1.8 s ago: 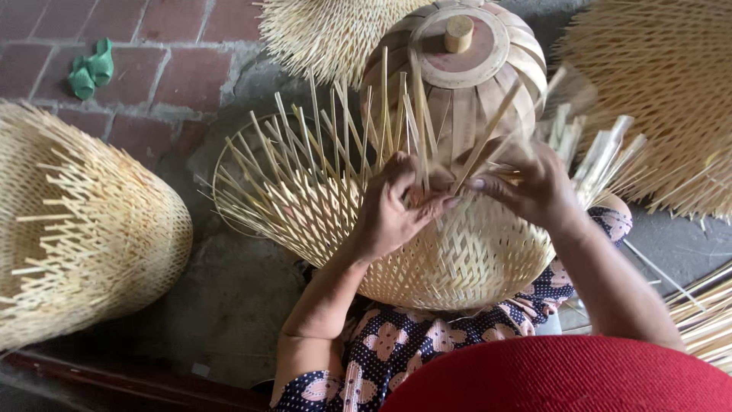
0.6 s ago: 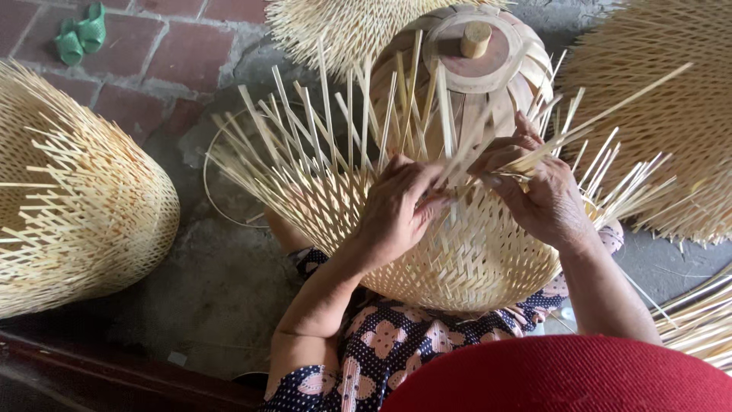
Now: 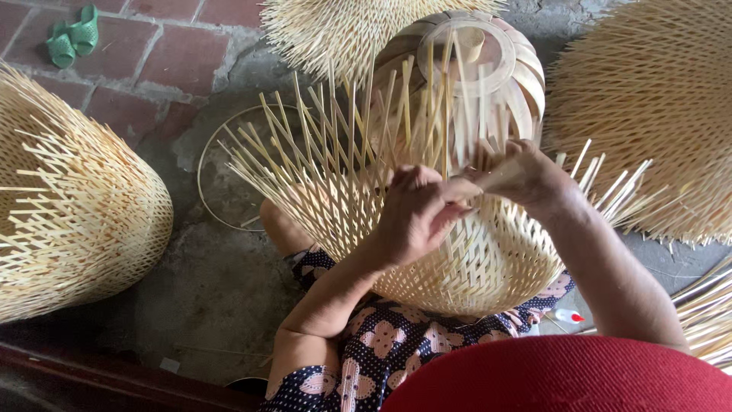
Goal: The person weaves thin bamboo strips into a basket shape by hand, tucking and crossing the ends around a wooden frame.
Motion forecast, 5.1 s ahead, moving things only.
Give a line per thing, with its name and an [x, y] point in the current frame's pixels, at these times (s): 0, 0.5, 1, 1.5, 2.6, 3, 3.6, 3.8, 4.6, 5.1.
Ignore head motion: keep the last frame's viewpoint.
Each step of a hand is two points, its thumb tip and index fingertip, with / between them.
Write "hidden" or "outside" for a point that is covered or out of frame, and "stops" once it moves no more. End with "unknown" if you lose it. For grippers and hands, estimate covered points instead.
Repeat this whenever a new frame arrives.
partly woven bamboo basket with long loose strips: [440, 246] [440, 244] [449, 247] [470, 230] [432, 246] [424, 241] [436, 241] [436, 242] [424, 245] [425, 236]
left hand: [471, 205]/[470, 194] [463, 198]/[455, 195] [432, 192]/[429, 165] [410, 166]/[406, 156] [439, 204]/[431, 168] [424, 207]/[426, 178] [448, 209]/[448, 194] [455, 212]/[455, 207] [457, 219]/[460, 217] [455, 208]/[449, 190]
right hand: [479, 171]/[476, 157] [474, 178]/[472, 159] [464, 183]/[462, 170] [543, 203]/[531, 182] [480, 193]/[479, 189] [465, 196]/[461, 180] [482, 198]/[469, 181] [504, 168]/[481, 167] [472, 199]/[476, 198] [466, 192]/[469, 191]

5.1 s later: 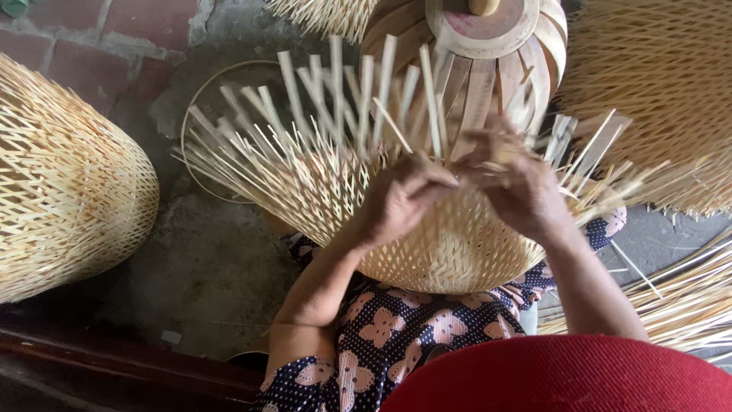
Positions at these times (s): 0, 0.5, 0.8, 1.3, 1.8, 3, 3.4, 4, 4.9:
partly woven bamboo basket with long loose strips: [423, 223] [429, 230] [434, 227] [436, 225] [440, 228] [440, 233] [444, 232] [442, 234] [434, 233]
left hand: [456, 192]/[451, 173] [453, 186]/[452, 179] [438, 180]/[437, 150] [429, 170]/[424, 159] [438, 182]/[416, 132] [454, 199]/[449, 199] [458, 202]/[458, 205] [459, 200]/[450, 200] [439, 184]/[432, 184]
right hand: [469, 175]/[473, 174] [464, 174]/[462, 168] [466, 161]/[460, 151] [507, 164]/[507, 165] [479, 175]/[484, 175] [477, 172]/[473, 162] [472, 181]/[470, 169] [452, 176]/[451, 168] [459, 168]/[453, 156]

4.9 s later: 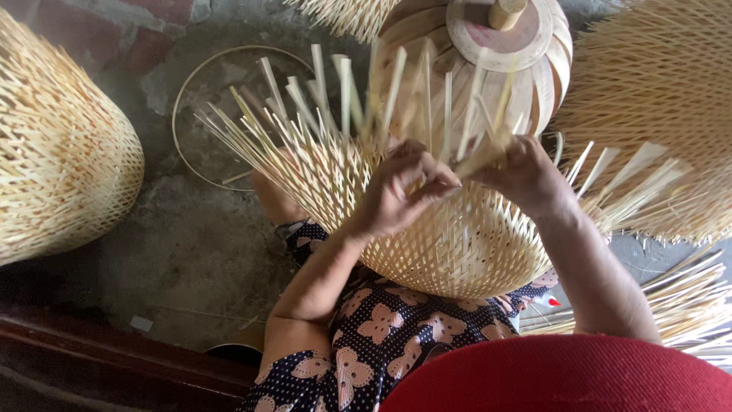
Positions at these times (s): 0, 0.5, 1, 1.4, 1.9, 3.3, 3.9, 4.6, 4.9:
partly woven bamboo basket with long loose strips: [440, 235] [444, 230] [464, 227] [491, 228] [454, 222] [417, 227] [427, 232] [434, 231] [427, 229]
left hand: [451, 186]/[444, 186] [436, 169]/[433, 151] [434, 152]/[430, 123] [466, 175]/[472, 163] [431, 161]/[433, 127] [447, 180]/[444, 153] [452, 184]/[458, 168] [445, 208]/[456, 157] [448, 195]/[455, 178]
right hand: [470, 173]/[465, 160] [469, 166]/[466, 149] [551, 177]/[563, 148] [642, 193]/[654, 185] [532, 168]/[553, 146] [510, 164]/[508, 155] [500, 171]/[498, 154] [499, 178]/[507, 160] [517, 173]/[524, 138]

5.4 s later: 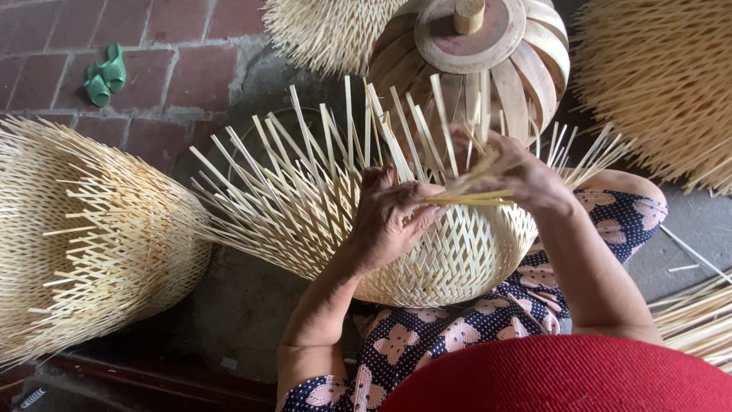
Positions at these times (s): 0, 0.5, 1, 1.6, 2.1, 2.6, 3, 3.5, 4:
left hand: [444, 212]/[442, 200] [443, 212]/[432, 183] [439, 209]/[430, 183] [435, 194]/[429, 174] [443, 197]/[430, 181] [446, 204]/[449, 203] [428, 186]/[418, 176] [425, 175]/[424, 167] [377, 188]/[352, 158]
right hand: [482, 191]/[463, 141] [458, 181]/[457, 181] [452, 184]/[453, 175] [450, 194]/[459, 180] [447, 174]/[449, 176] [449, 179]/[441, 169] [451, 176]/[444, 180] [443, 183]/[440, 181] [444, 184]/[442, 183]

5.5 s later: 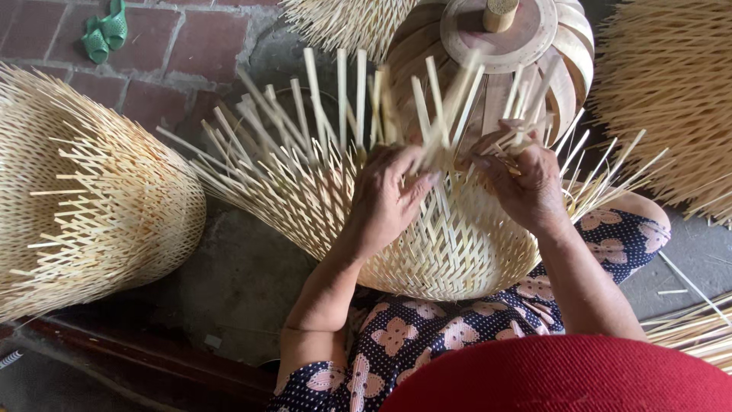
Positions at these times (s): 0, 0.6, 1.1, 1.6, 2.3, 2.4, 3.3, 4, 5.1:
left hand: [435, 181]/[423, 148] [451, 190]/[447, 185] [457, 193]/[450, 190] [466, 211]/[459, 199] [462, 199]/[461, 195] [457, 196]/[456, 189] [434, 190]/[415, 154] [436, 191]/[429, 178] [393, 161]/[376, 127]
right hand: [474, 160]/[473, 159] [470, 168]/[463, 130] [484, 170]/[465, 142] [465, 158]/[471, 155] [467, 184]/[487, 175] [465, 175]/[468, 134] [453, 176]/[461, 173] [457, 167]/[454, 155] [451, 163]/[450, 157]

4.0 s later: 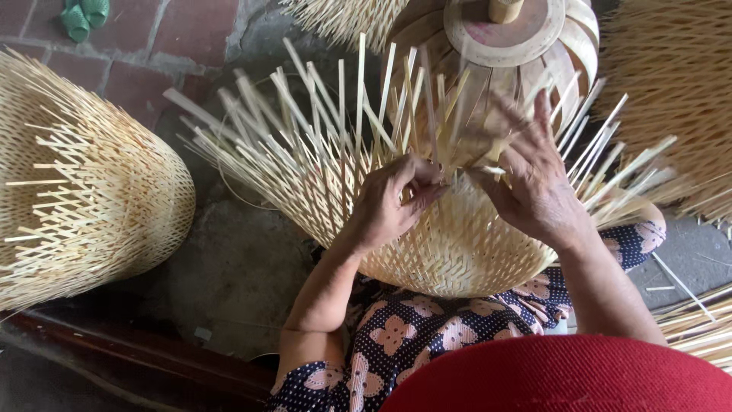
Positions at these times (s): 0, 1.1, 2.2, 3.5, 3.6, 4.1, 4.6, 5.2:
partly woven bamboo basket with long loose strips: [435, 229] [430, 225] [426, 203] [442, 228] [434, 233] [434, 226] [438, 224] [420, 221]
left hand: [443, 191]/[437, 178] [401, 159]/[387, 124] [452, 157]/[457, 146] [437, 193]/[416, 156] [405, 179]/[354, 151] [409, 220]/[374, 174] [409, 169]/[399, 148] [398, 211]/[392, 198]
right hand: [466, 168]/[464, 155] [461, 163]/[461, 157] [475, 129]/[476, 105] [468, 161]/[466, 161] [467, 164]/[465, 165] [554, 155]/[548, 147] [497, 148]/[498, 153] [530, 134]/[537, 125]

